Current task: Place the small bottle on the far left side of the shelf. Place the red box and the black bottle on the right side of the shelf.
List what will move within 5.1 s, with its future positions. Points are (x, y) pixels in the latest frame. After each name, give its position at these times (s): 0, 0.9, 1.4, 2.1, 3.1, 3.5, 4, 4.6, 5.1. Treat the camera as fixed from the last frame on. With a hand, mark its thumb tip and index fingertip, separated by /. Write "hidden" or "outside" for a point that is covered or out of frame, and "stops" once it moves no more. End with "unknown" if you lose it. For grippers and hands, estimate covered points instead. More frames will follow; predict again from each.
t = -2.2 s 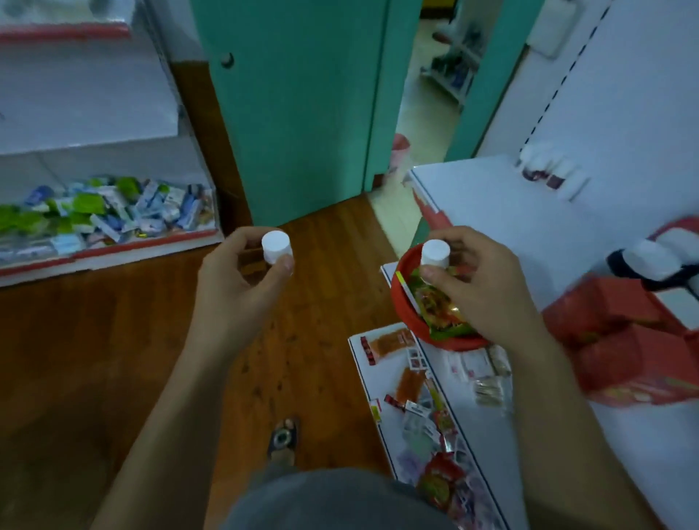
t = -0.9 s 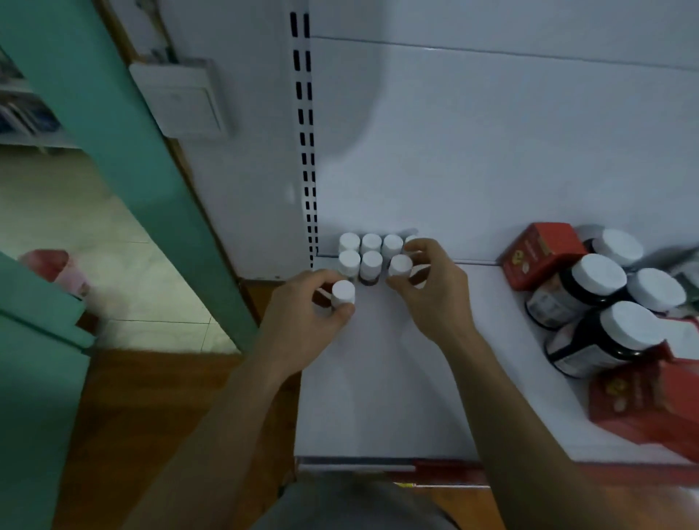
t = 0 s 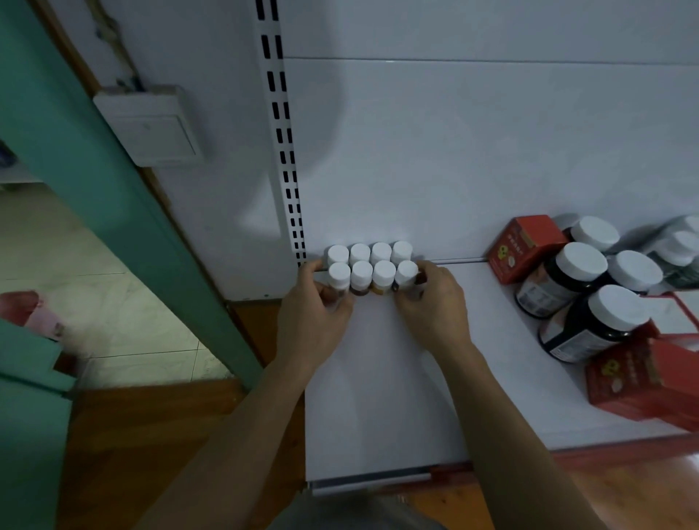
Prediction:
red box: (633, 377) (633, 377) (645, 374) outside outside outside outside stops
left hand: (353, 293)/(328, 262) (464, 317)/(470, 306) outside outside outside outside outside outside outside
right hand: (399, 288)/(408, 274) outside outside outside outside outside outside outside outside

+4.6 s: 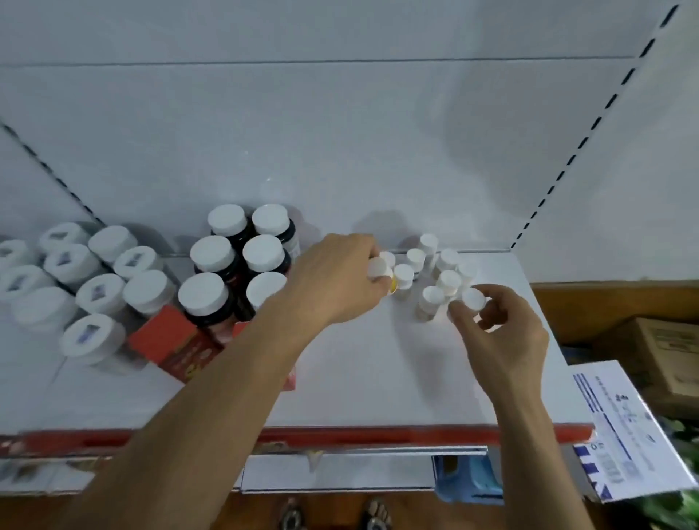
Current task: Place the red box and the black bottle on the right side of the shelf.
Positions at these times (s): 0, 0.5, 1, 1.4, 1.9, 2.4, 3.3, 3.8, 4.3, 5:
small white bottle with yellow label: (381, 272) outside outside outside outside outside outside outside outside outside
small white bottle: (471, 303) (105, 265) outside outside outside outside outside stops
left hand: (384, 274)/(372, 266) outside outside outside outside outside outside outside outside outside
right hand: (454, 301)/(471, 292) (69, 266)/(94, 252) outside outside outside outside outside outside outside outside

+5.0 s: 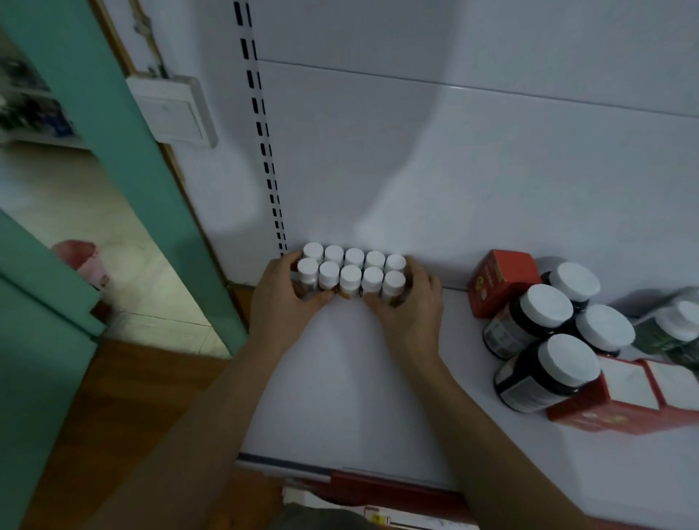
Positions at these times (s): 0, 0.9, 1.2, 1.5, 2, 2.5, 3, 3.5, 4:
black bottle with white cap and pink label: (528, 321) (528, 321) (524, 323) (522, 320) outside outside outside outside outside
black bottle with white cap and pink label: (547, 374) (547, 374) (543, 377) (547, 375) outside outside outside outside outside
left hand: (336, 292)/(308, 254) (322, 301)/(313, 271) (505, 317)/(527, 298) (546, 323)/(554, 301) outside outside outside outside outside
right hand: (365, 293)/(401, 258) (437, 326)/(462, 287) (552, 365)/(584, 350) (545, 370)/(584, 351) outside outside outside outside outside

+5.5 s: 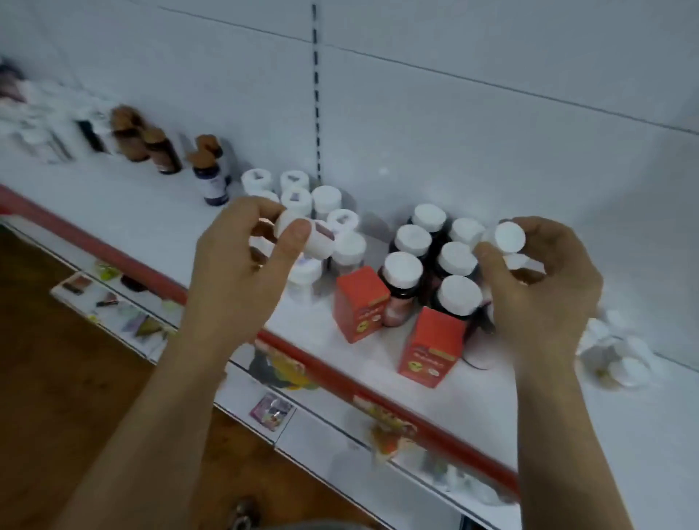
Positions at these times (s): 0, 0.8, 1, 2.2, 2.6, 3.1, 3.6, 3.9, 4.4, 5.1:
small white bottle with purple label: (307, 235) outside outside outside outside outside outside outside outside outside
small white bottle: (505, 239) outside outside outside outside stops
left hand: (296, 217)/(292, 221) outside outside outside outside outside outside outside outside outside
right hand: (487, 242)/(511, 227) outside outside outside outside outside outside outside outside outside

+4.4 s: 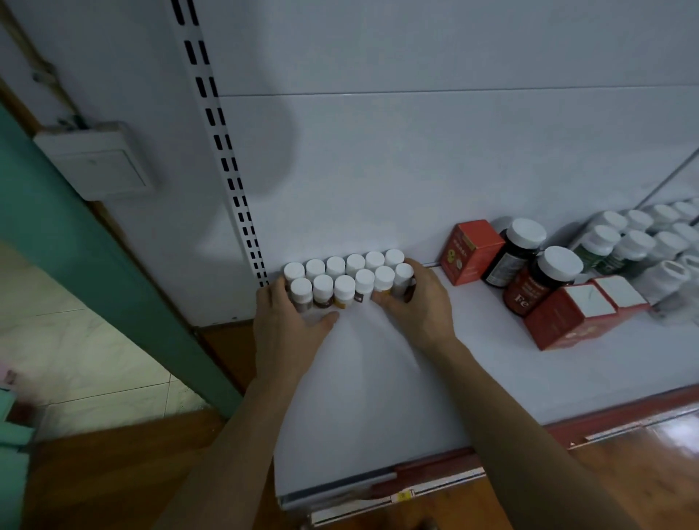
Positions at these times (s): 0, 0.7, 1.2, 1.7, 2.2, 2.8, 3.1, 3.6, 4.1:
red box with white top: (571, 316) (571, 316) (560, 313) (672, 305) outside outside outside outside outside
red box with white top: (617, 302) (598, 298) (637, 319) outside outside outside outside outside outside
left hand: (338, 314)/(291, 276) (469, 340)/(467, 321) (593, 337)/(575, 285) outside/(698, 279) outside outside outside outside outside
right hand: (370, 290)/(391, 271) (575, 320)/(599, 264) (648, 340)/(680, 298) outside outside outside outside outside outside

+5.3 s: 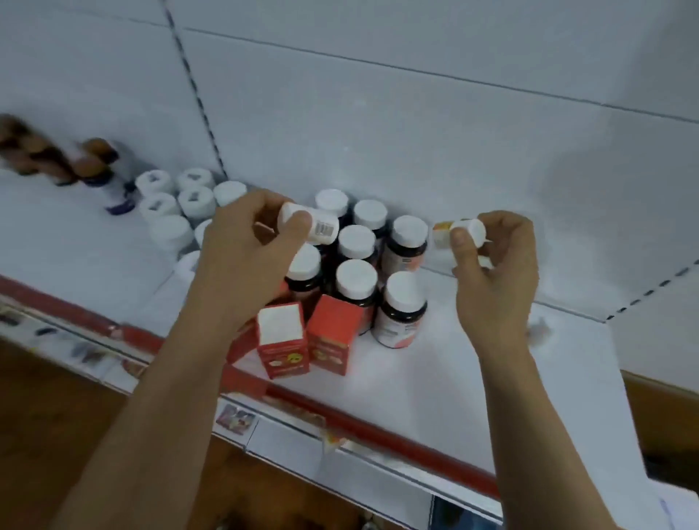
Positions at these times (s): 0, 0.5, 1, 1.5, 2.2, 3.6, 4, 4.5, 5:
small white bottle with barcode: (310, 224) outside outside outside outside outside outside outside outside
small white bottle with yellow label: (460, 234) outside outside outside outside outside stops
left hand: (301, 211)/(303, 215) outside outside outside outside outside outside outside outside
right hand: (461, 227)/(480, 224) outside outside outside outside outside outside outside outside

